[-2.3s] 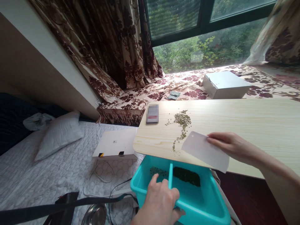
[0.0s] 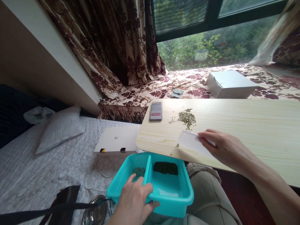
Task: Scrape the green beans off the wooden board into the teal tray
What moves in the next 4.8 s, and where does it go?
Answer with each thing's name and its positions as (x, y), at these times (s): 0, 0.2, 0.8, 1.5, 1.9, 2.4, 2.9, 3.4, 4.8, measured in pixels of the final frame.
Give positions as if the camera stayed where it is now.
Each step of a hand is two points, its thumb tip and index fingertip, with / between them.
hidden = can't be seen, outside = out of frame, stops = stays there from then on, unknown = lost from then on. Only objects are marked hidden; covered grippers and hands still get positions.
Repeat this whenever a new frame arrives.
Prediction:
teal two-compartment tray: (151, 182) (154, 182) (160, 185) (161, 185) (161, 184) (161, 184) (161, 185) (160, 184) (160, 179)
white plastic scraper: (195, 143) (193, 143) (193, 143) (193, 147) (190, 146) (196, 154) (196, 147) (195, 144) (190, 148)
left hand: (152, 201)/(149, 198) (154, 203)/(150, 199) (160, 205)/(154, 200) (160, 204)/(156, 198) (161, 204)/(156, 198) (161, 204)/(156, 197) (160, 204)/(156, 197) (160, 204)/(156, 197) (160, 204)/(155, 194)
right hand: (199, 137)/(195, 138) (197, 136)/(193, 137) (198, 137)/(194, 141) (198, 140)/(194, 144) (195, 139)/(191, 143) (201, 144)/(198, 149) (199, 141)/(195, 144) (199, 136)/(196, 140) (193, 140)/(190, 145)

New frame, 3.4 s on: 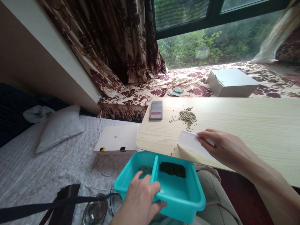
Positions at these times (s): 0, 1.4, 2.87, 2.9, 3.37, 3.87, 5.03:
teal two-compartment tray: (160, 184) (160, 178) (159, 178) (161, 179) (191, 183) (196, 180) (187, 182)
white plastic scraper: (196, 144) (191, 148) (195, 151) (197, 150) (207, 150) hidden (203, 137)
left hand: (160, 203)/(156, 197) (160, 203)/(155, 193) (162, 204)/(155, 193) (164, 205)/(157, 195) (196, 216)/(185, 200) (187, 198)/(188, 198) (178, 191)/(179, 196)
right hand: (200, 136)/(197, 140) (194, 140)/(190, 144) (198, 141)/(194, 144) (200, 140)/(196, 143) (212, 139)/(206, 143) unknown

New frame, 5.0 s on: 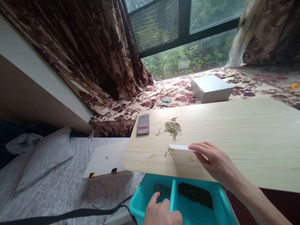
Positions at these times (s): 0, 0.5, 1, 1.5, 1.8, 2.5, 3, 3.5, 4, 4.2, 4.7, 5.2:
teal two-compartment tray: (179, 201) (179, 204) (167, 202) (167, 203) stops
white plastic scraper: (186, 148) (190, 154) (187, 155) (194, 154) (196, 155) (190, 155) (193, 158) (190, 156) (181, 161) (183, 177) (191, 149) (189, 155)
left hand: (170, 215)/(172, 221) outside/(169, 224) outside/(159, 221) outside/(159, 220) outside/(160, 222) outside/(159, 223) outside/(159, 222) outside/(158, 221) outside/(157, 221) outside/(160, 220) stops
right hand: (196, 149)/(187, 149) (203, 156)/(194, 155) (199, 155)/(190, 155) (204, 157)/(196, 155) (206, 157)/(198, 156) (201, 157)/(194, 156) (206, 160)/(199, 159) (201, 159)/(194, 158) (193, 160)/(186, 160) (196, 175)/(189, 177) (198, 150)/(193, 149) (198, 154)/(192, 153)

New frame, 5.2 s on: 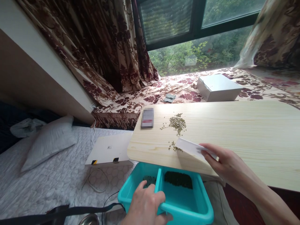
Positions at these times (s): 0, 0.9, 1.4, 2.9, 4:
teal two-compartment tray: (165, 193) (163, 194) (159, 194) (166, 195) (168, 195)
white plastic scraper: (195, 149) (196, 153) (187, 154) (192, 156) (182, 142)
left hand: (168, 220)/(159, 207) (163, 219)/(158, 210) (160, 216)/(155, 208) (166, 220)/(160, 209) outside/(161, 208)
right hand: (204, 150)/(197, 148) (207, 154)/(198, 152) (195, 154)/(189, 154) (203, 155)/(196, 155) (190, 141)/(183, 141)

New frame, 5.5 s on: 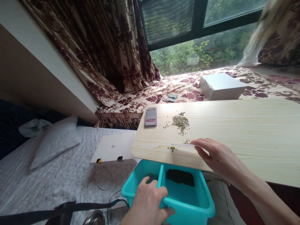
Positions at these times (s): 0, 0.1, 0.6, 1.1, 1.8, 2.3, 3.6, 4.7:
teal two-compartment tray: (168, 190) (167, 190) (167, 190) (166, 190) (164, 190) (163, 189) (166, 190) (162, 189)
white plastic scraper: (185, 144) (184, 147) (189, 151) (190, 149) (186, 148) (182, 151) (192, 147) (186, 147)
left hand: (169, 213)/(163, 203) (170, 213)/(163, 202) (169, 213)/(162, 202) (168, 213)/(162, 203) (166, 211)/(160, 203) (165, 211)/(159, 202) (167, 213)/(161, 203) (164, 209)/(158, 201)
right hand: (197, 145)/(188, 145) (197, 146)/(188, 145) (201, 149)/(192, 150) (202, 149)/(193, 149) (197, 148)/(189, 148) (196, 150)/(188, 152) (202, 149)/(196, 150) (195, 147)/(189, 148)

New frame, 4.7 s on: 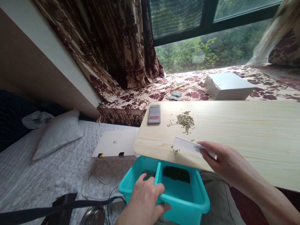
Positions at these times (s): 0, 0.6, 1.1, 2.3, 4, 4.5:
teal two-compartment tray: (164, 187) (161, 185) (161, 186) (162, 187) hidden (206, 194)
white plastic scraper: (191, 147) (183, 147) (190, 151) (190, 152) (222, 144) (211, 136)
right hand: (202, 147)/(194, 148) (196, 146)/(188, 146) (205, 151)/(196, 151) (204, 152)/(195, 152) (232, 141)/(224, 140) (223, 134)/(213, 129)

